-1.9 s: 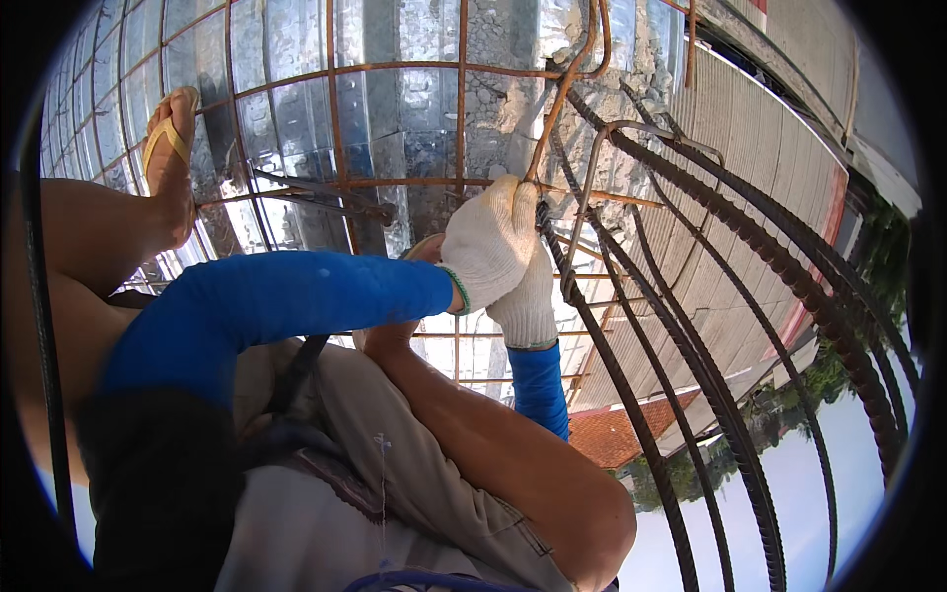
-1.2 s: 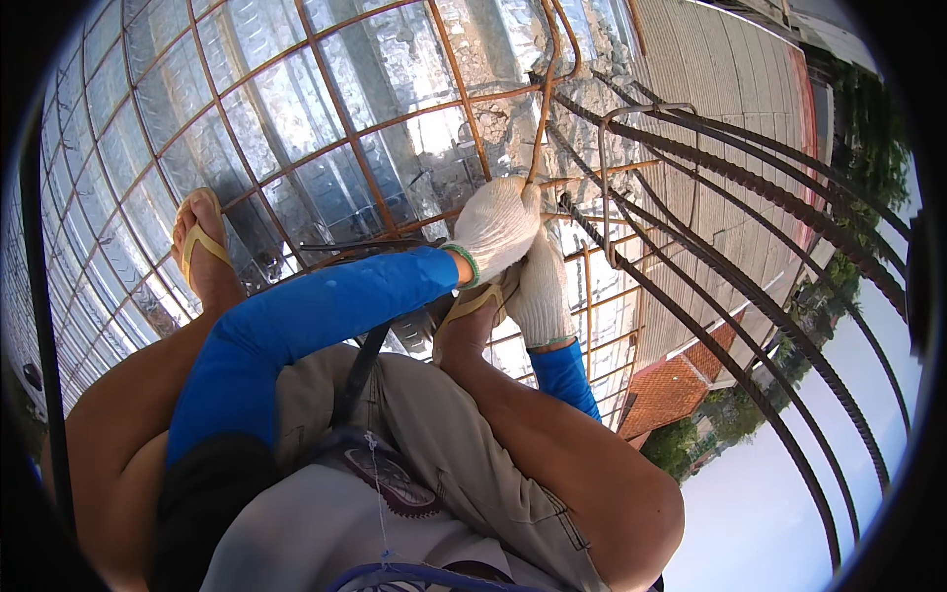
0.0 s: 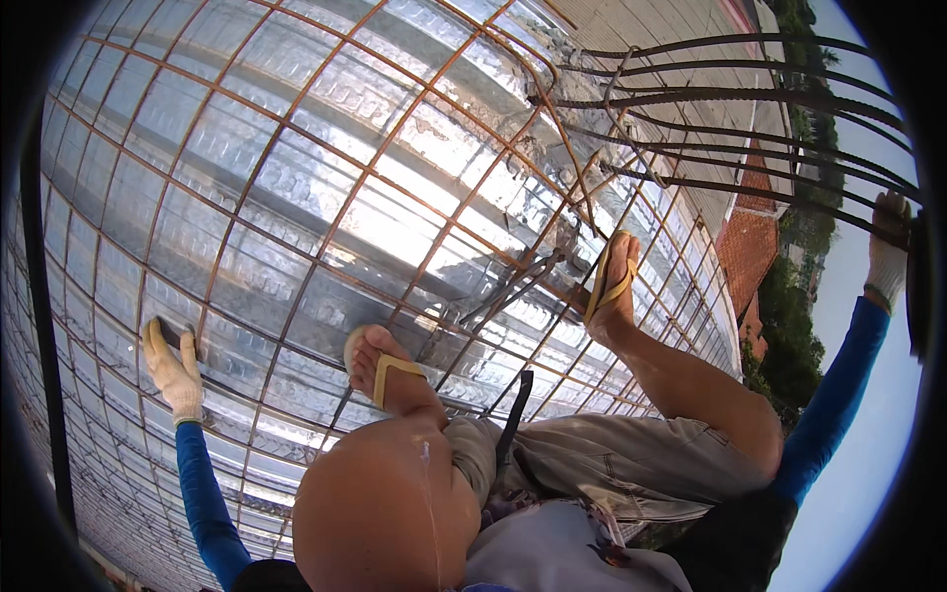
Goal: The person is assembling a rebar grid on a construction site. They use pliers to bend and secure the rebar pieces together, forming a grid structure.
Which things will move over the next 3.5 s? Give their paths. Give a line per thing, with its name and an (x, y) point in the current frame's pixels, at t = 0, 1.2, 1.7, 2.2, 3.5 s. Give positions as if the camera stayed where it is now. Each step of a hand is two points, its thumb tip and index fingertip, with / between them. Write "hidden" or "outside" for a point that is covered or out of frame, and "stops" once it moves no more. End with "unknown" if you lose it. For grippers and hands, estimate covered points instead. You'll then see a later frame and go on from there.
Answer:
left hand: (184, 332)/(151, 317) (167, 303)/(147, 294) (163, 305)/(142, 297) stops

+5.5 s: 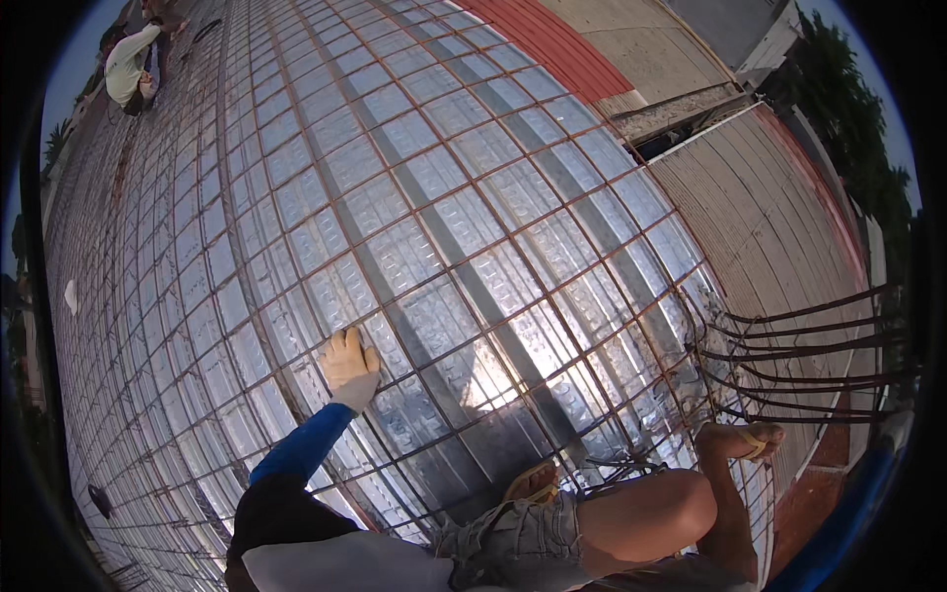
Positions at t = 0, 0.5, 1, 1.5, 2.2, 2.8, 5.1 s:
left hand: (370, 349)/(355, 333) (346, 357)/(332, 339) (345, 354)/(333, 336) (347, 353)/(333, 335) (349, 354)/(333, 336) (347, 352)/(333, 333) (341, 346)/(325, 330)

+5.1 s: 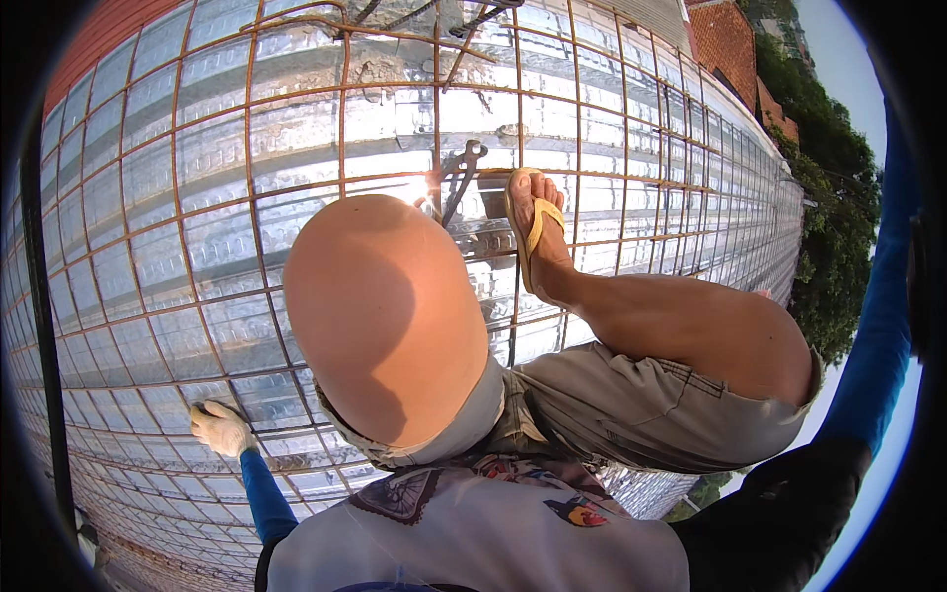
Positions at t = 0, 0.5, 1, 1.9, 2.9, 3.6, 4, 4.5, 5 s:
bent rusty rebar rod: (422, 38) (422, 38) (422, 38) (368, 51) (379, 39) (363, 37) (374, 37) (393, 31) (380, 31)
thin tie wire: hidden hidden (533, 105) (504, 85) (478, 75) hidden hidden (472, 57) (474, 61)
left hand: (206, 404)/(194, 410) (267, 196)/(267, 184) (423, 91)/(421, 83) (425, 62)/(419, 52) (479, 42)/(465, 42) (480, 14)/(467, 16) (475, 14)/(464, 16) (465, 45)/(459, 30) (454, 51)/(445, 43)

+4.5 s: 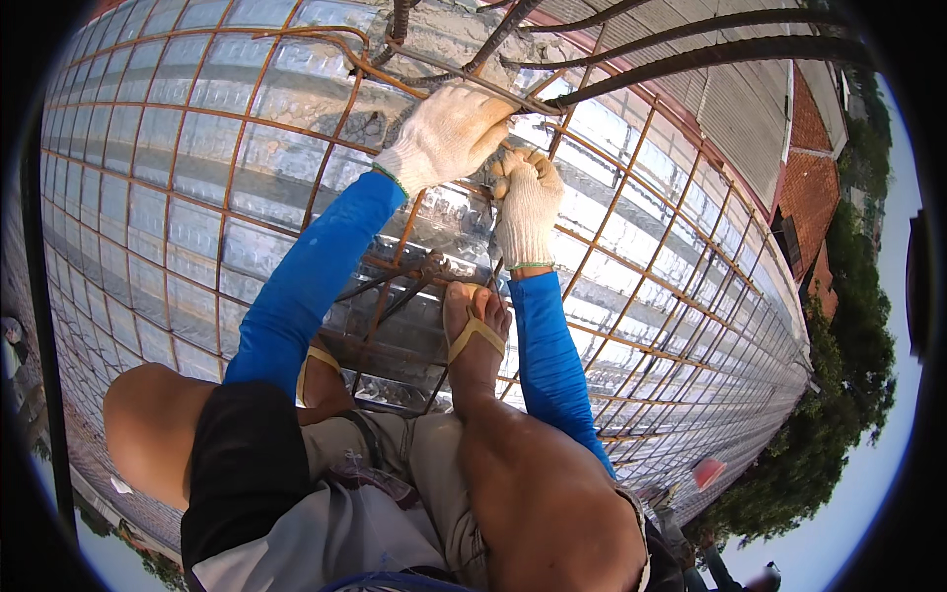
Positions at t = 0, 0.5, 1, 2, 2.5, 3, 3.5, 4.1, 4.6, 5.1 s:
bent rusty rebar rod: (414, 90) (398, 87) (391, 86) (399, 86) (400, 92) (409, 95) stops
thin tie wire: (503, 148) (502, 154) (502, 153) (491, 162) (524, 171) (567, 179) (708, 135) (668, 63) (683, 65) (584, 132)
left hand: (500, 131)/(504, 110) (481, 136)/(480, 119) (486, 147)/(484, 126) (491, 147)/(474, 131) (483, 150)/(470, 133) (545, 178)/(543, 165) (575, 153)/(559, 141) (558, 118)/(547, 82) (584, 120)/(560, 115) (564, 124)/(558, 89)
right hand: (513, 155)/(512, 157) (508, 159)/(507, 160) (510, 161)/(503, 166) (494, 173)/(485, 171) (525, 191)/(519, 180) (573, 181)/(565, 170) (808, 88)/(782, 61) (829, 39)/(796, 13) (819, 42)/outside (806, 225)/(816, 183)

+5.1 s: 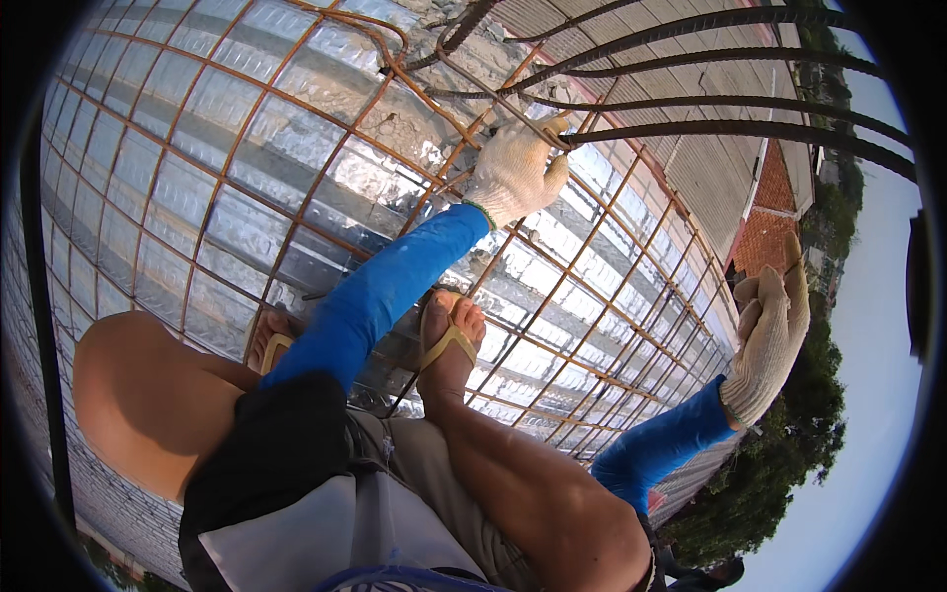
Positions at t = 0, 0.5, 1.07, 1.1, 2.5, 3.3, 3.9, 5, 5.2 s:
bent rusty rebar rod: (436, 107) (435, 117) (411, 104) (411, 104) (418, 103) (411, 99) (410, 103) stops
thin tie wire: (577, 169) (508, 203) (483, 227) (482, 227) (478, 199) (454, 185) (467, 179) stops
left hand: (555, 160)/(555, 128) (446, 165)/(463, 148) (473, 158)/(465, 150) (473, 157)/(466, 149) (468, 134)/(461, 125) (467, 133)/(450, 128) (476, 145)/(461, 135) (484, 149)/(479, 143) (484, 154)/(479, 147)
right hand: (757, 262)/(769, 230) (508, 243)/(515, 212) (486, 250)/(498, 243) (489, 249)/(499, 243) (481, 206)/(472, 209) (472, 192)/(454, 193) (468, 193)/(458, 193) (459, 210)/(466, 197) (457, 207)/(462, 195)

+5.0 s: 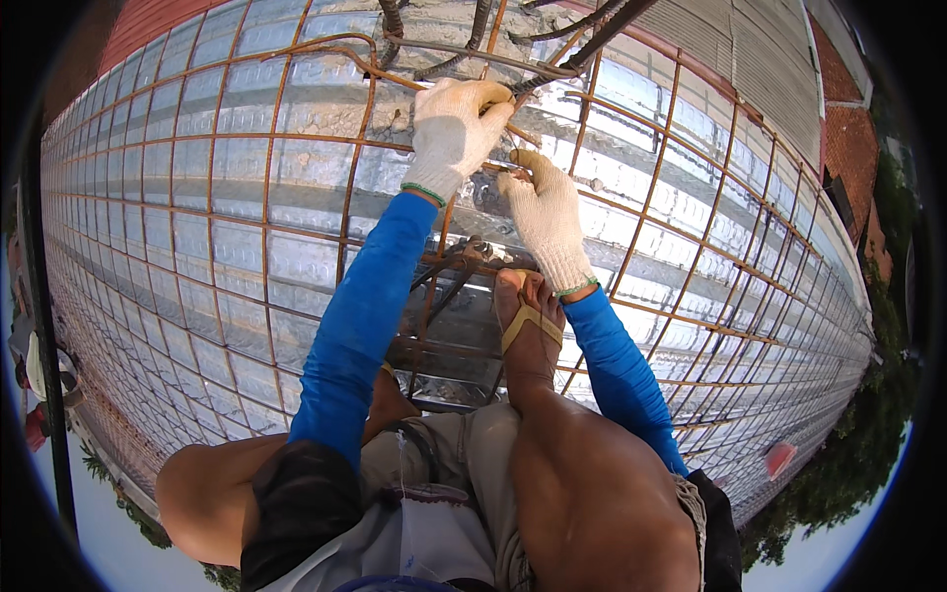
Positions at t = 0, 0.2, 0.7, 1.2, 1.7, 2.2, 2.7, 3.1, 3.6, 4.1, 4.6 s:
thin tie wire: (512, 148) (508, 143) (502, 125) (503, 130) (522, 143) (522, 119) (522, 104) (521, 84) (520, 91) (543, 102) hidden
left hand: (508, 107)/(503, 102) (510, 111)/(506, 106) (498, 124)/(507, 108) (505, 132)/(510, 112) (504, 118)/(510, 109) (509, 126)/(509, 111) (519, 101)/(509, 96) (513, 94)/(508, 87) (508, 95)/(501, 96) (529, 87)/(525, 87) (567, 96)/(563, 86)
right hand: (505, 177)/(513, 162) (501, 176)/(506, 162) (503, 147)/(506, 155) (500, 153)/(506, 155) (518, 170)/(524, 162) (527, 125)/(534, 114) (526, 136)/(530, 109) (515, 119)/(527, 105) (523, 125)/(530, 113) (527, 155)/(527, 138) (539, 150)/(529, 127)

